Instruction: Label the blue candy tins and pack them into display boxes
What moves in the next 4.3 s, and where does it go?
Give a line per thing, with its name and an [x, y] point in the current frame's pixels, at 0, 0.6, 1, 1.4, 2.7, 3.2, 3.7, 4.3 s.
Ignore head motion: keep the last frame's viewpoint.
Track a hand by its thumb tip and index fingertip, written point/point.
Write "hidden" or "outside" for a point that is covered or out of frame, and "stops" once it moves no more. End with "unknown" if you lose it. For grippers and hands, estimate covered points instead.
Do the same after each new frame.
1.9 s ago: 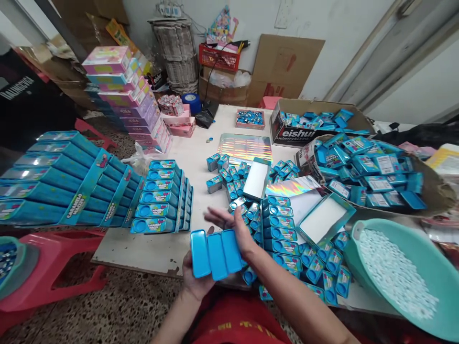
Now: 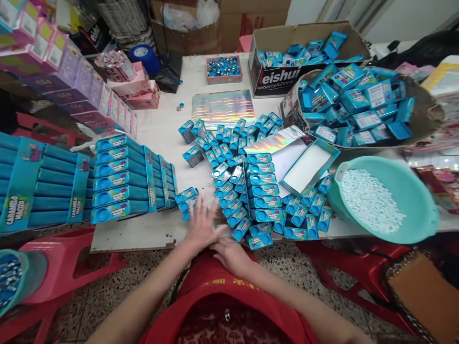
teal display tray with white inside: [192, 210] [192, 210] [192, 210] [192, 210] [192, 210] [192, 210] [192, 210] [200, 226]
bunch of three blue candy tins: [237, 219] [237, 219] [236, 219] [237, 222] [165, 235] [163, 240] [181, 234] [204, 228]
left hand: [225, 225]/[218, 199] [240, 232]/[240, 217] [241, 236]/[239, 222] [245, 235]/[245, 210] [170, 248]/[164, 222] [160, 250]/[151, 230] unknown
right hand: [214, 254]/[209, 250] [248, 249]/[245, 249] [240, 256]/[235, 252] [232, 255]/[229, 251] [162, 228]/[171, 215] [165, 250]/[172, 233] [165, 252]/[155, 242] [218, 232]/[214, 221]

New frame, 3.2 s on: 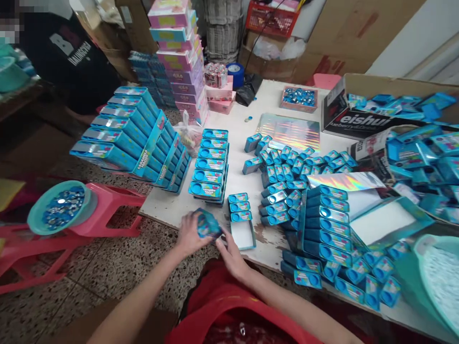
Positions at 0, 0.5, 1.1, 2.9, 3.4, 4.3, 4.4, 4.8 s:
teal display tray with white inside: [242, 227] [242, 227] [243, 226] [255, 214] hidden hidden hidden hidden
bunch of three blue candy tins: [208, 226] [226, 229] [250, 233] [253, 218] hidden hidden hidden hidden
stack of filled blue display boxes: [327, 227] [327, 227] [327, 227] [325, 218] [239, 194] [243, 199] stops
right hand: [218, 237]/[218, 224] [235, 240]/[213, 226] [256, 242]/[253, 230] [343, 226]/[331, 214] [251, 206]/[254, 192] [311, 265]/[307, 261] [309, 265]/[304, 257] [306, 266]/[305, 262]

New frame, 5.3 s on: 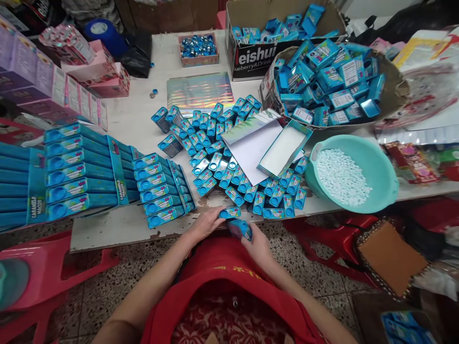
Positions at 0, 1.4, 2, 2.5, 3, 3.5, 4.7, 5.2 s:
bunch of three blue candy tins: [236, 222] [217, 229] [223, 210] [225, 209] [223, 220] [221, 220] [242, 149] [260, 198]
teal display tray with white inside: [284, 149] [284, 149] [284, 149] [284, 149] [284, 149] [284, 149] [331, 128] [274, 196]
left hand: [225, 219]/[227, 207] [211, 240]/[218, 219] [227, 224]/[226, 198] [227, 222]/[228, 195] [222, 228]/[213, 199] unknown
right hand: [243, 237]/[242, 225] [218, 208]/[217, 205] [228, 202]/[225, 190] [228, 201]/[229, 190] [257, 220]/[245, 211] [254, 187]/[233, 180] [331, 131]/[328, 127] [286, 192]/[278, 184]

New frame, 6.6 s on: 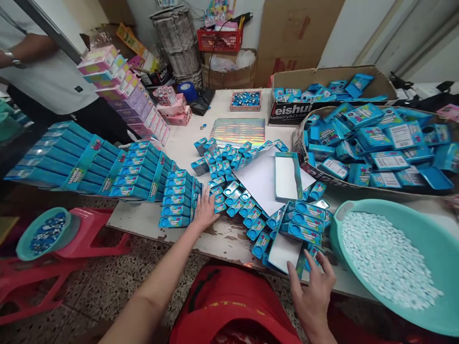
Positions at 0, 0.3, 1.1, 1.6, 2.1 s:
bunch of three blue candy tins: [217, 200] [215, 207] [219, 238] [199, 250] hidden
left hand: [218, 213]/[217, 195] [219, 221]/[216, 201] [221, 254]/[227, 224] [204, 261]/[206, 225] unknown
right hand: [289, 263]/[303, 248] [261, 265]/[265, 249] [225, 229]/[226, 220] [259, 247]/[252, 229] [281, 253]/[276, 234]

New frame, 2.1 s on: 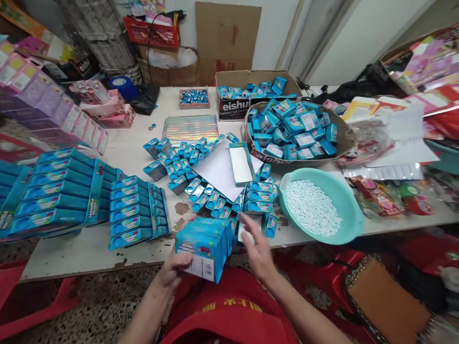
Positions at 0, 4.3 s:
right hand: [244, 230]/[239, 215] [237, 284]/[237, 287]

